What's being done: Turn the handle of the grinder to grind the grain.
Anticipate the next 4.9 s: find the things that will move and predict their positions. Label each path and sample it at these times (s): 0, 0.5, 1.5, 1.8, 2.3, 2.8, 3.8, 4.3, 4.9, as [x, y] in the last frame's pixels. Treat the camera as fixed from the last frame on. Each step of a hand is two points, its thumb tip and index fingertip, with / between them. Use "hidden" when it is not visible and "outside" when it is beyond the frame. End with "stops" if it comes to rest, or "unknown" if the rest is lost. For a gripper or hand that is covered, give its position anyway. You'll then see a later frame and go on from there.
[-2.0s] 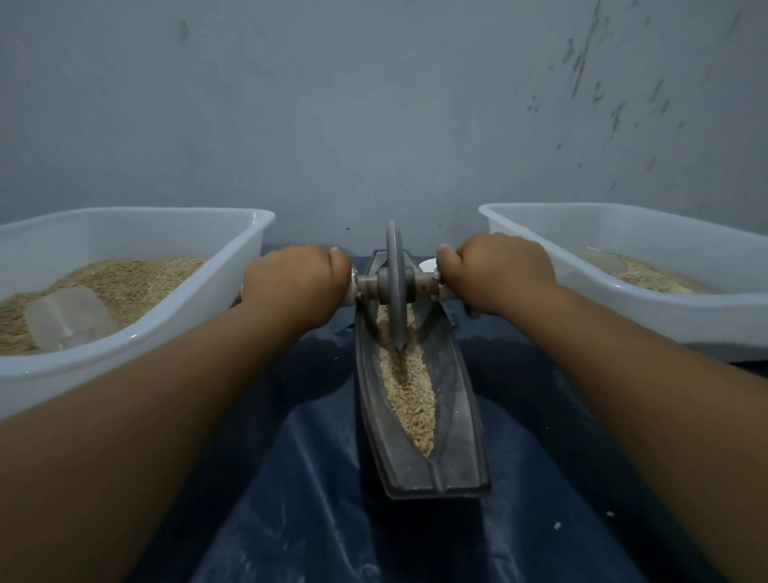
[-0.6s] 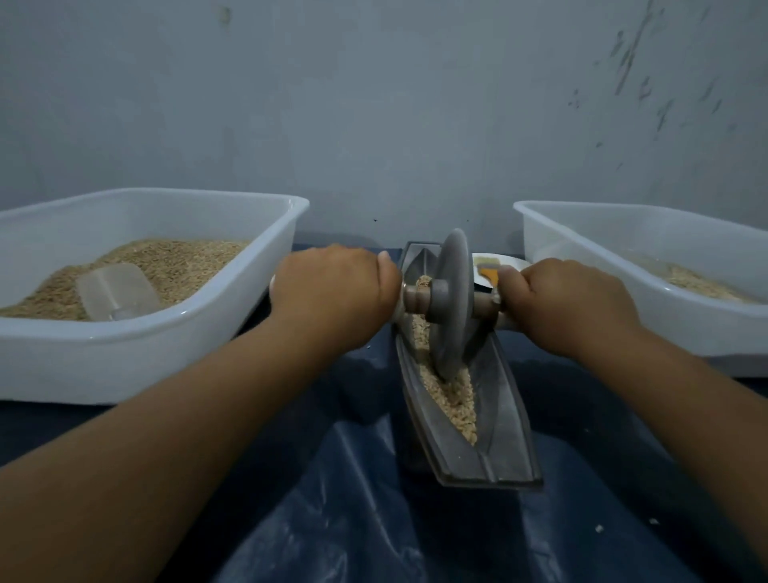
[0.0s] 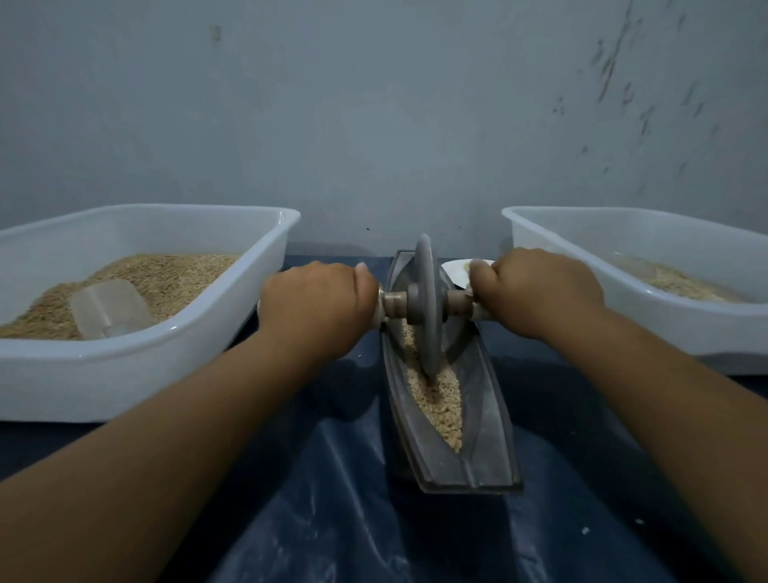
metal grinding wheel with wooden axle handle: [426, 304] [441, 312] [444, 336] [433, 308] [435, 304] [436, 316] [446, 333] [446, 333] [437, 315]
left hand: [349, 291]/[354, 256] [354, 296]/[365, 259] [361, 305]/[343, 332] [345, 304]/[357, 271] [340, 305]/[355, 263] [337, 310]/[341, 286] [360, 300]/[337, 339] [364, 288]/[343, 342] [363, 280]/[339, 302]
right hand: [477, 254]/[505, 296] [490, 274]/[507, 321] [490, 298]/[532, 362] [481, 261]/[499, 306] [491, 255]/[508, 307] [492, 272]/[518, 320] [494, 294]/[531, 356] [498, 294]/[541, 359] [500, 267]/[518, 311]

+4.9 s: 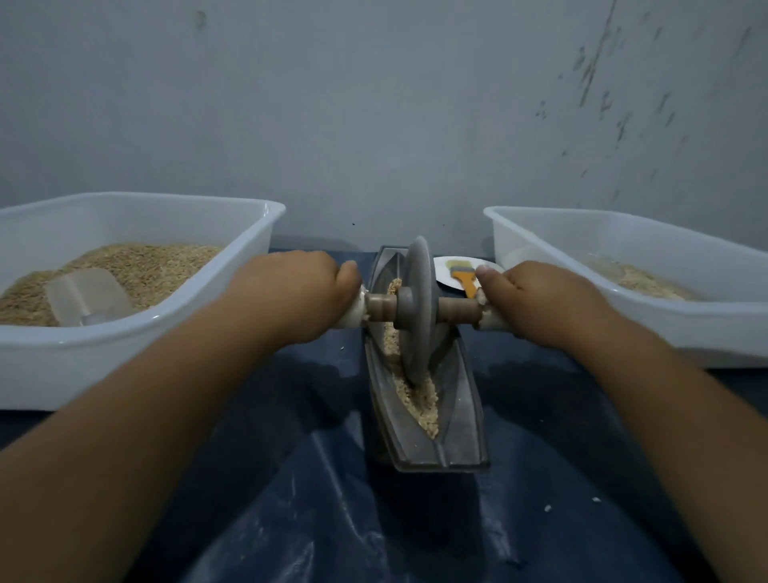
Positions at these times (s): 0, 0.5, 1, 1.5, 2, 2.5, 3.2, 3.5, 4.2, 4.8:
metal grinding wheel with wooden axle handle: [418, 309] [417, 315] [427, 322] [425, 322] [421, 320] [417, 310] [420, 324] [416, 298] [424, 318] [423, 321]
left hand: [346, 274]/[322, 294] [336, 339]/[334, 316] [332, 348]/[332, 327] [332, 352]/[324, 330] [325, 350]/[321, 334] [331, 334]/[326, 316] [323, 359]/[316, 335] [343, 297]/[336, 290] [333, 342]/[329, 320] [325, 351]/[322, 330]
right hand: [478, 264]/[494, 307] [492, 340]/[495, 325] [494, 361]/[502, 340] [500, 369]/[488, 338] [504, 362]/[501, 338] [501, 340]/[509, 326] [515, 372]/[503, 346] [494, 313]/[501, 308] [508, 374]/[513, 347] [514, 379]/[502, 348]

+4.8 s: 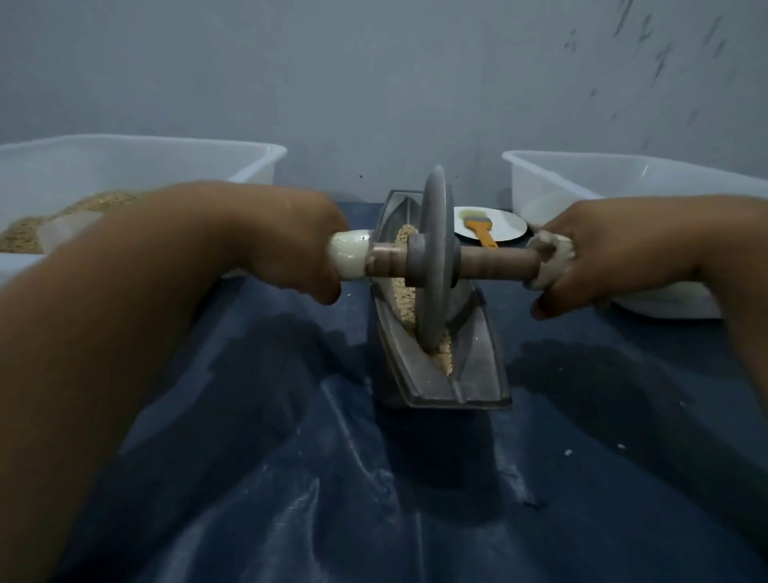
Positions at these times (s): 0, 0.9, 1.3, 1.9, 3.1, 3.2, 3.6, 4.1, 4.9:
metal grinding wheel with wooden axle handle: [436, 261] [429, 240] [427, 244] [422, 247] [424, 241] [430, 254] [425, 242] [427, 240] [437, 265]
left hand: [330, 295]/[326, 272] [349, 234]/[346, 226] [341, 256]/[333, 245] [342, 274]/[335, 255] [341, 250]/[334, 240] [334, 275]/[331, 258] [337, 258]/[336, 243] [343, 247]/[332, 238] [331, 296]/[327, 275]
right hand: [536, 321]/[523, 290] [504, 252]/[521, 251] [510, 260]/[524, 249] [510, 255]/[520, 247] [515, 256]/[522, 250] [531, 288]/[531, 275] [517, 260]/[522, 250] [510, 252]/[520, 247] [541, 312]/[533, 282]

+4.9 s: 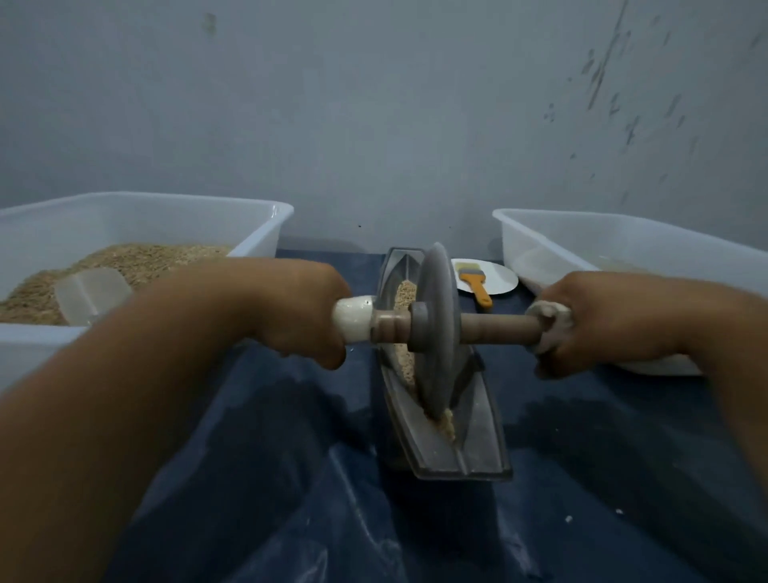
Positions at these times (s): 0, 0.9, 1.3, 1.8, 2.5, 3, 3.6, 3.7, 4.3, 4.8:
metal grinding wheel with wooden axle handle: [437, 327] [417, 301] [427, 321] [437, 284] [445, 334] [430, 303] [428, 300] [428, 308] [418, 276] [426, 311]
left hand: [336, 356]/[333, 336] [353, 313]/[350, 304] [349, 348]/[346, 332] [353, 296]/[352, 279] [351, 361]/[345, 346] [362, 289]/[360, 286] [367, 292]/[360, 285] [356, 313]/[355, 301] [354, 278]/[358, 268] [340, 343]/[341, 325]
right hand: [535, 374]/[527, 345] [506, 299]/[511, 296] [506, 344]/[518, 330] [520, 298]/[539, 288] [550, 379]/[537, 345] [499, 323]/[510, 318] [493, 312]/[507, 304] [504, 339]/[516, 324] [486, 306]/[488, 286] [508, 362]/[507, 343]

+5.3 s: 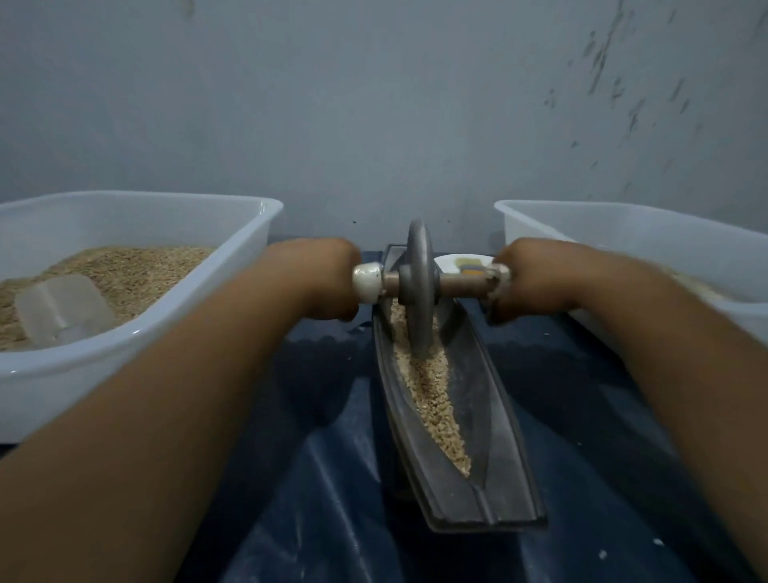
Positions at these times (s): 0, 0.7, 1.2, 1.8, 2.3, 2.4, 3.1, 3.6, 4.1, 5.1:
metal grinding wheel with wooden axle handle: [419, 285] [423, 305] [432, 300] [424, 288] [422, 283] [417, 275] [416, 294] [414, 281] [459, 341] [434, 305]
left hand: [347, 310]/[351, 293] [352, 344]/[352, 323] [359, 331]/[361, 311] [358, 304]/[365, 288] [351, 298]/[351, 284] [350, 281]/[350, 272] [335, 328]/[341, 308] [336, 293]/[336, 285] [331, 349]/[330, 330] [348, 317]/[353, 294]
right hand: [487, 324]/[498, 301] [498, 354]/[502, 330] [492, 348]/[501, 326] [482, 326]/[493, 306] [488, 311]/[496, 294] [488, 290]/[492, 275] [491, 334]/[498, 309] [494, 296]/[499, 284] [579, 385]/[578, 364] [507, 344]/[517, 327]

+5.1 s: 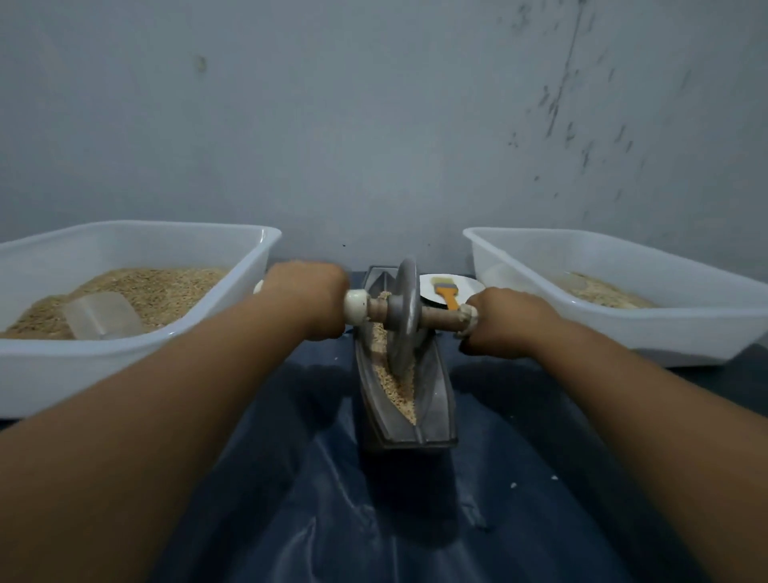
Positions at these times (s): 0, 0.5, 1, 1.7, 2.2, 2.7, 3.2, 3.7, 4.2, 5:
metal grinding wheel with wooden axle handle: [404, 314] [400, 327] [392, 286] [411, 333] [400, 295] [405, 328] [394, 315] [403, 314] [397, 320] [394, 308]
left hand: [335, 323]/[339, 305] [324, 343]/[326, 329] [330, 298]/[336, 287] [322, 342]/[330, 329] [331, 295]/[338, 288] [326, 334]/[330, 322] [328, 319]/[324, 315] [331, 310]/[331, 305] [329, 323]/[322, 318] [329, 315]/[326, 309]
right hand: [464, 345]/[473, 331] [474, 353]/[481, 340] [448, 318]/[453, 305] [488, 371]/[489, 358] [453, 315]/[467, 307] [476, 348]/[486, 340] [471, 328]/[480, 322] [466, 337]/[476, 331] [471, 329]/[479, 329] [462, 317]/[470, 314]

